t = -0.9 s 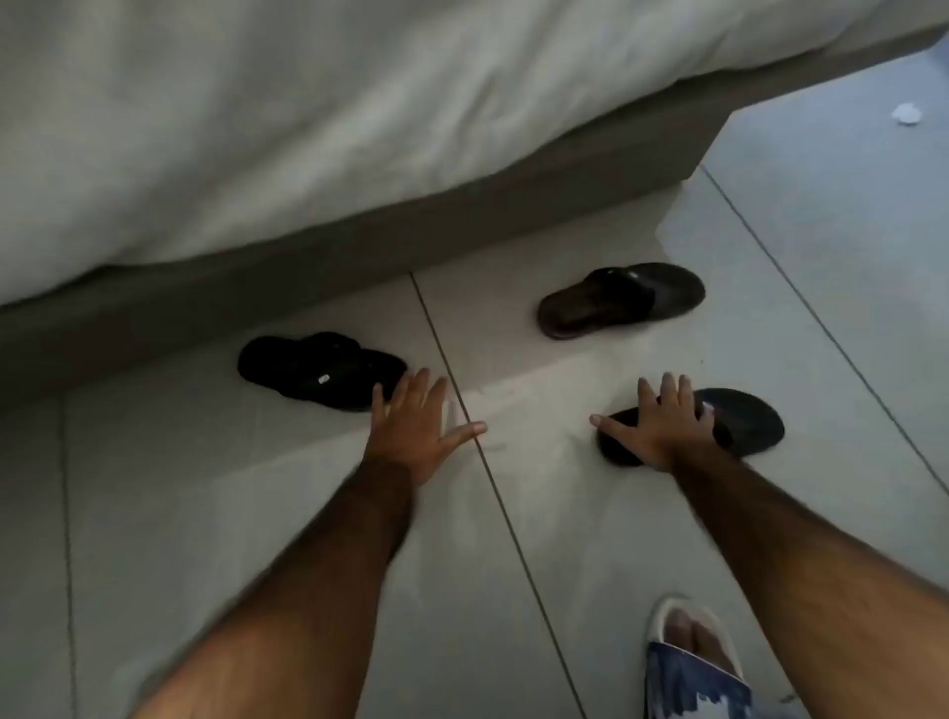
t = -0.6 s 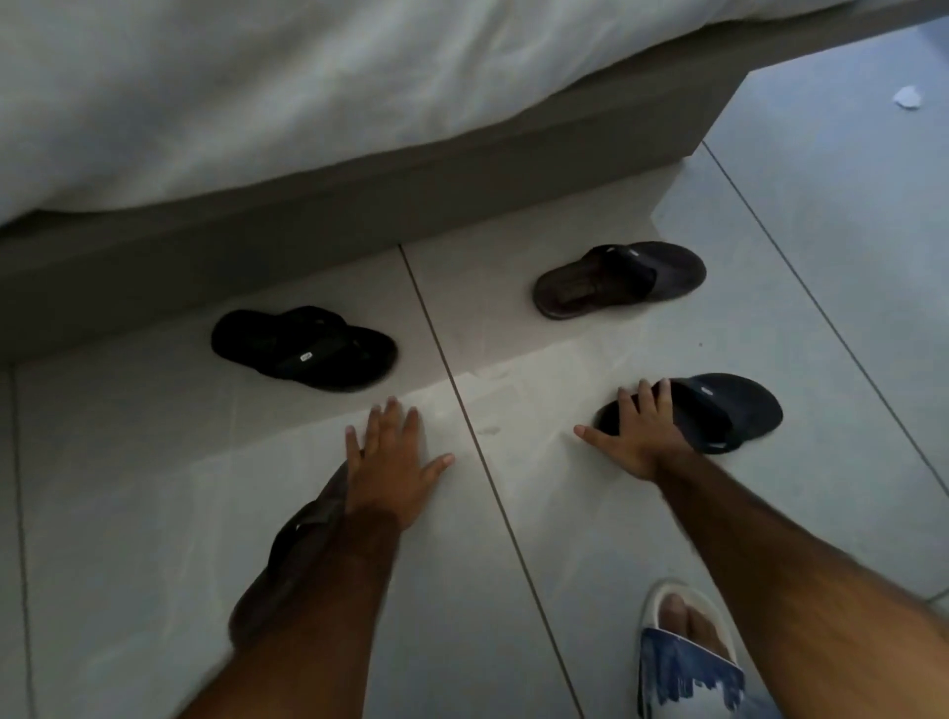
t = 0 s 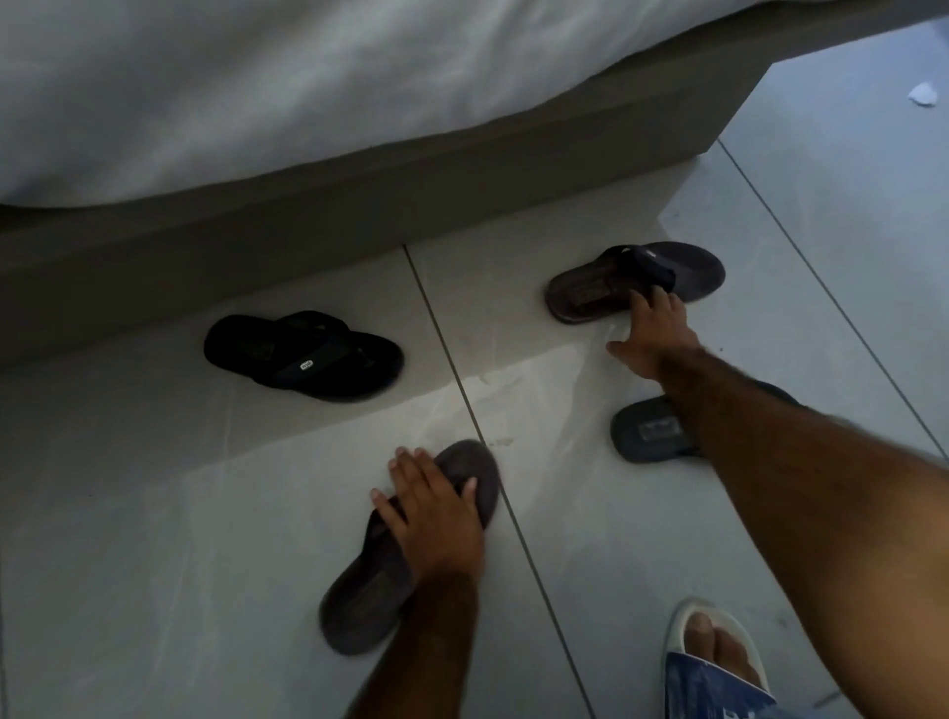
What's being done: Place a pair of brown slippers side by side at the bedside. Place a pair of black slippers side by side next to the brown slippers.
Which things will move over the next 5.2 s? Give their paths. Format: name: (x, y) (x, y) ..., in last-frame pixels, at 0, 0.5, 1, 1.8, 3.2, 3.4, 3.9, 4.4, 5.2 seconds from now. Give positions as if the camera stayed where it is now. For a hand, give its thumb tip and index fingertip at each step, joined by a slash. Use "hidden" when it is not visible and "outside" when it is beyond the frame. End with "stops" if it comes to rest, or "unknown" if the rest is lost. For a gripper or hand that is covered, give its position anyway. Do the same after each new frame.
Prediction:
brown flip-flop slipper: (408, 546) (483, 428) (478, 404) (561, 319) (569, 311) (569, 314) (572, 322) stops
brown flip-flop slipper: (635, 282) (635, 282) (618, 294) (602, 272) (617, 281) (618, 286) (623, 296) (633, 306) (633, 306)
black flip-flop slipper: (697, 424) (697, 424) (697, 424) (697, 424) (697, 424) (697, 424) (697, 424) (711, 425) (523, 475)
left hand: (471, 481)/(421, 461) (550, 387)/(518, 348) (514, 420)/(471, 410) (603, 326)/(558, 297) (582, 331)/(577, 287) (582, 334)/(577, 289) (584, 344)/(581, 297) (421, 336)/(387, 298) (364, 403)/(312, 357)
right hand: (609, 346)/(636, 293) (636, 360)/(622, 306) (660, 353)/(648, 284) (627, 321)/(625, 280) (625, 321)/(626, 287) (629, 330)/(630, 295) (626, 350)/(630, 305) (721, 413)/(765, 387) (511, 481)/(557, 452)

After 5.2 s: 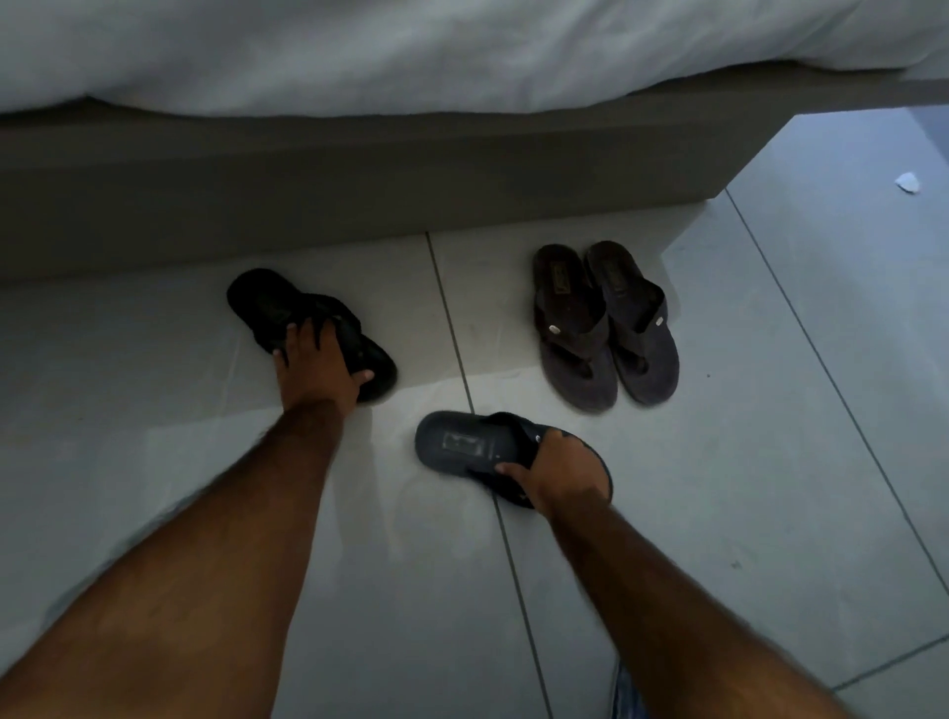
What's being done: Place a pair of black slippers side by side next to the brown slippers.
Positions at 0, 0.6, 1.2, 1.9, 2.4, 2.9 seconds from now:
black flip-flop slipper: (311, 334) (318, 368) (334, 336) (332, 333) (319, 374) (318, 376)
black flip-flop slipper: (513, 460) (427, 363) (414, 334) (411, 321) (401, 363) (400, 364)
left hand: (369, 372)/(326, 320) (361, 401)/(334, 379) (367, 356)/(358, 326) (363, 355)/(358, 317) (351, 392)/(339, 354) (352, 388)/(343, 356)
right hand: (501, 463)/(547, 445) (407, 371)/(452, 373) (395, 351)/(438, 309) (393, 337)/(442, 291) (384, 382)/(432, 329) (384, 372)/(440, 317)

